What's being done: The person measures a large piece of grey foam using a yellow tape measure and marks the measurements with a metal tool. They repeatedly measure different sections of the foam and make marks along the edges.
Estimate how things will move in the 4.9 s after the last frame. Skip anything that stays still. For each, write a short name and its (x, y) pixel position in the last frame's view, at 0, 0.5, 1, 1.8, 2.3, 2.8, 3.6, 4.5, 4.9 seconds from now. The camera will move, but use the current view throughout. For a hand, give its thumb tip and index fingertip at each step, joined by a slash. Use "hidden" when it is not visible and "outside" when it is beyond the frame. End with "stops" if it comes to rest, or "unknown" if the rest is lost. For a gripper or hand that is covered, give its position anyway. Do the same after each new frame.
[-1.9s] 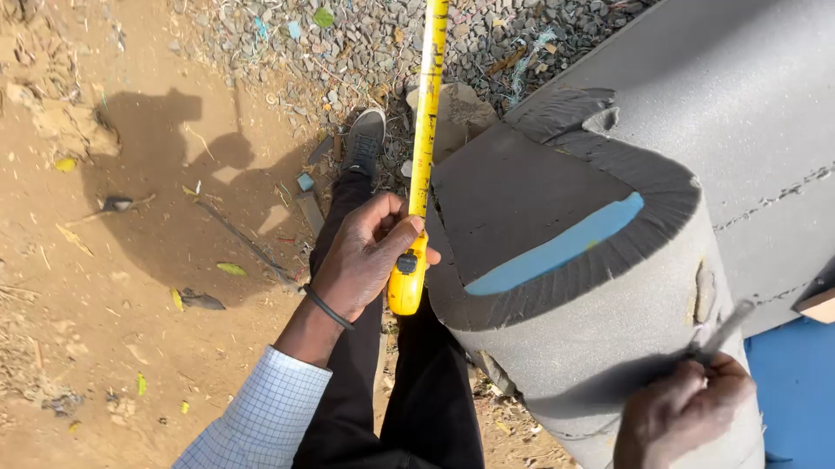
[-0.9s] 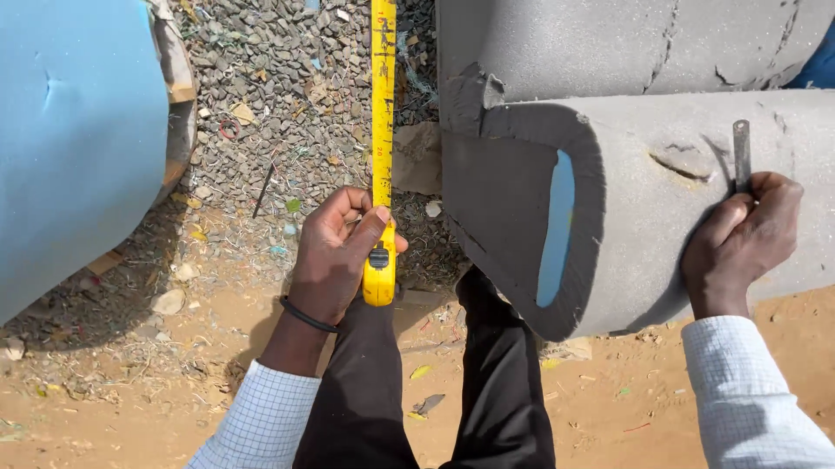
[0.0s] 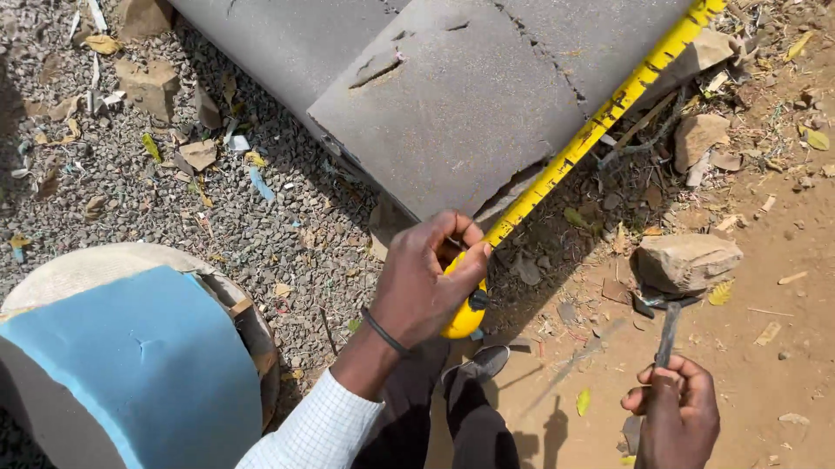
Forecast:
yellow tape measure: (467, 307) (591, 360) (540, 235) (486, 215) (486, 213) (492, 213) (489, 221) (488, 234) (471, 216)
thin metal hacksaw blade: (664, 352) (651, 351) (576, 367) (448, 325) (434, 259) (445, 219) hidden (495, 217) (479, 212)
left hand: (482, 247)/(474, 255) (628, 314)/(623, 318) (588, 204)/(582, 204) (515, 223)/(511, 208) (506, 220)/(501, 209) (509, 216)/(508, 209) (506, 220)/(505, 216) (502, 228)/(502, 226) (494, 208)/(493, 200)
right hand: (663, 374)/(665, 361) (645, 357)/(626, 365) (605, 325)/(607, 317) (481, 319)/(474, 310) (461, 249)/(452, 246) (450, 217)/(441, 213) (448, 212)/(442, 207) (495, 214)/(489, 208) (474, 207)/(462, 198)

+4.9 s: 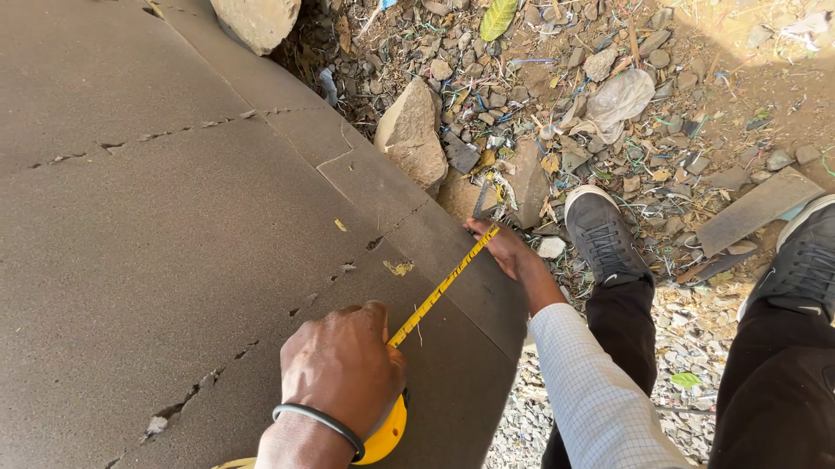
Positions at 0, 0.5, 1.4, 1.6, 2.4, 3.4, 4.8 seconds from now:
yellow tape measure: (385, 431) (396, 428) (410, 400) (414, 402) (419, 399) (419, 401) (421, 407)
thin metal hacksaw blade: (481, 201) (484, 220) stops
left hand: (388, 350)/(378, 343) (397, 350)/(380, 344) (412, 337)/(400, 330) (415, 335)/(405, 326) stops
right hand: (468, 221)/(460, 226) (473, 236)/(460, 247) (490, 235)/(475, 234) (501, 216)/(462, 261) (493, 216)/(473, 247) (489, 213)/(466, 246) (494, 236)/(473, 247)

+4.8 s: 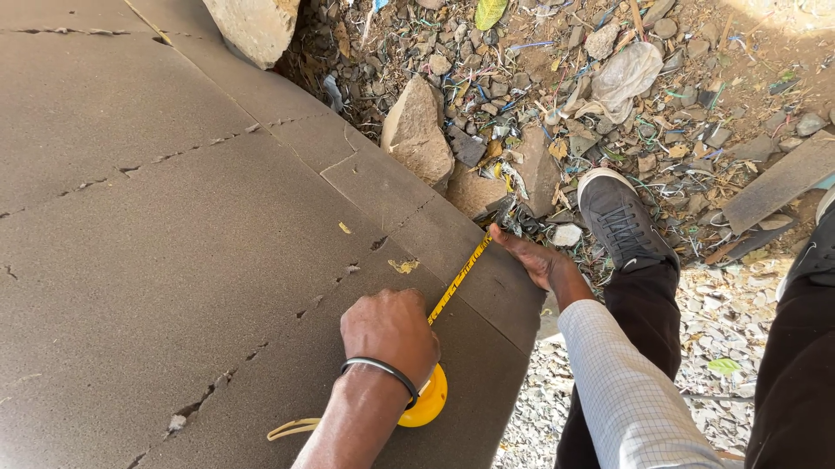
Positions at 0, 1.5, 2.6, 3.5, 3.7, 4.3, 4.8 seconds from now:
yellow tape measure: (427, 399) (425, 395) (399, 378) (389, 376) stops
thin metal hacksaw blade: (493, 211) (492, 209) (594, 384) (601, 379) (605, 376) (595, 380) (595, 381)
left hand: (418, 328)/(414, 323) (420, 328)/(411, 322) (413, 327)/(396, 313) (406, 322)/(401, 324) stops
right hand: (495, 227)/(480, 240) (498, 212)/(476, 234) (530, 365)/(500, 341) (539, 363)/(499, 322) (538, 363)/(498, 327) (532, 367)/(486, 330) (530, 368)/(488, 336)

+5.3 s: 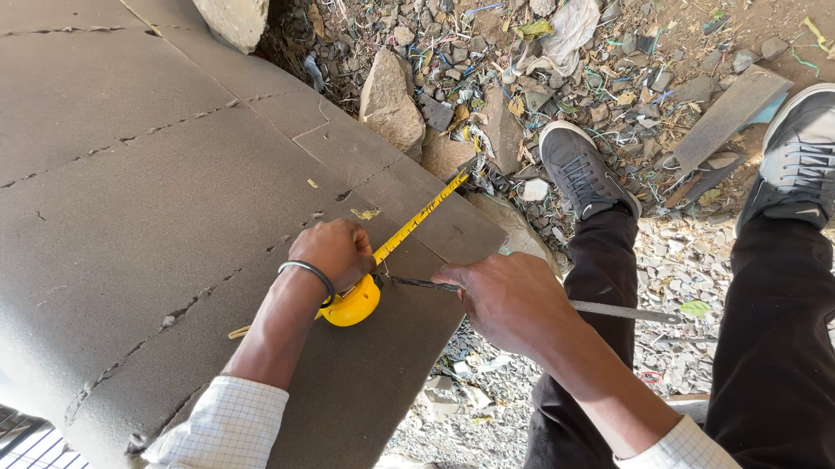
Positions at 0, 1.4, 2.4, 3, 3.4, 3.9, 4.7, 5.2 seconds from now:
yellow tape measure: (354, 301) (362, 287) (245, 267) (81, 180) (114, 173) (145, 156) (95, 119) (138, 136)
thin metal hacksaw blade: (532, 300) (542, 285) outside outside outside outside (338, 65) (328, 70)
left hand: (370, 261)/(366, 263) (368, 248)/(362, 240) (203, 210)/(219, 209) (35, 128)/(53, 132) (89, 115)/(99, 128) (133, 104)/(144, 116) (116, 70)/(118, 80) (133, 131)/(137, 137)
right hand: (472, 291)/(433, 267) (521, 288)/(506, 266) (132, 45)/(168, 50) outside outside outside (312, 82)/(341, 100) (300, 83)/(329, 111)

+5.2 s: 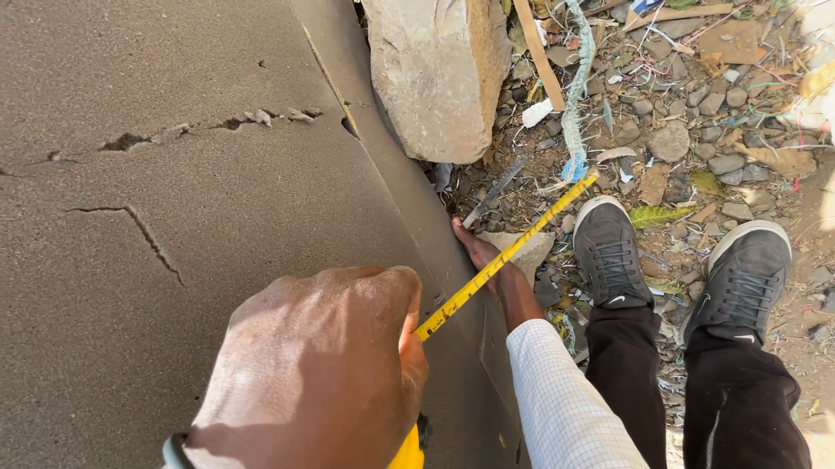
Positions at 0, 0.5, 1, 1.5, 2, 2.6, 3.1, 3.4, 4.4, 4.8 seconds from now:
yellow tape measure: (408, 449) (387, 449) (417, 447) (425, 444) (425, 442) (427, 435) (438, 425) (438, 425) (432, 400) (427, 402)
left hand: (383, 418)/(380, 421) (373, 330)/(378, 354) (414, 335)/(414, 342) (423, 337)/(420, 341) (418, 336)/(419, 346) (419, 333)/(418, 340) (430, 332)/(430, 338) (430, 327)/(429, 331) (419, 309)/(416, 310) (415, 311)/(412, 311)
right hand: (455, 219)/(442, 228) (485, 213)/(473, 218) (489, 211)/(435, 240) (494, 215)/(441, 245) (488, 215)/(439, 244) (490, 215)/(449, 236) (487, 216)/(450, 227) (487, 216)/(452, 227) (480, 209)/(446, 240) (477, 208)/(449, 236)

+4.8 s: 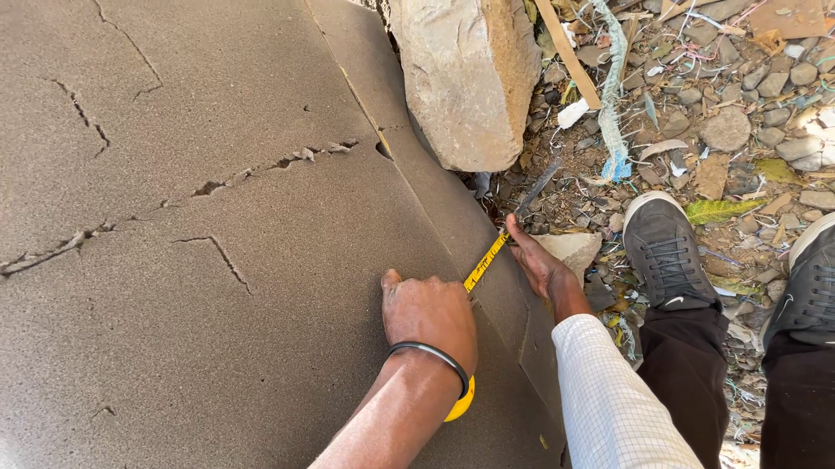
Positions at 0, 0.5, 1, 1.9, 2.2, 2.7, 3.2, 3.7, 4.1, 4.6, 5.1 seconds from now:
yellow tape measure: (461, 401) (463, 398) (457, 366) (431, 363) (424, 358) (425, 357) (424, 357) (385, 345) (338, 408) (356, 369) (360, 370)
thin metal hacksaw blade: (523, 206) (548, 160) (676, 180) (643, 396) (633, 397) (618, 404) (614, 422) (657, 422) (625, 405) (622, 384) (659, 424)
left hand: (447, 315)/(445, 316) (454, 309)/(453, 314) (460, 289)/(461, 293) (454, 299)/(437, 291) (445, 296)/(433, 291) (447, 293)/(435, 290) (442, 292)/(436, 291) (418, 284)/(411, 277) (383, 339)/(373, 336) (404, 307)/(395, 307) (411, 308)/(399, 311)
right hand: (514, 212)/(490, 241) (514, 207)/(508, 206) (676, 207)/(654, 193) (610, 396)/(580, 374) (583, 389)/(562, 369) (570, 392)/(550, 370) (573, 407)/(547, 370) (602, 404)/(576, 375) (581, 395)/(554, 363) (578, 374)/(557, 350) (610, 406)/(581, 383)

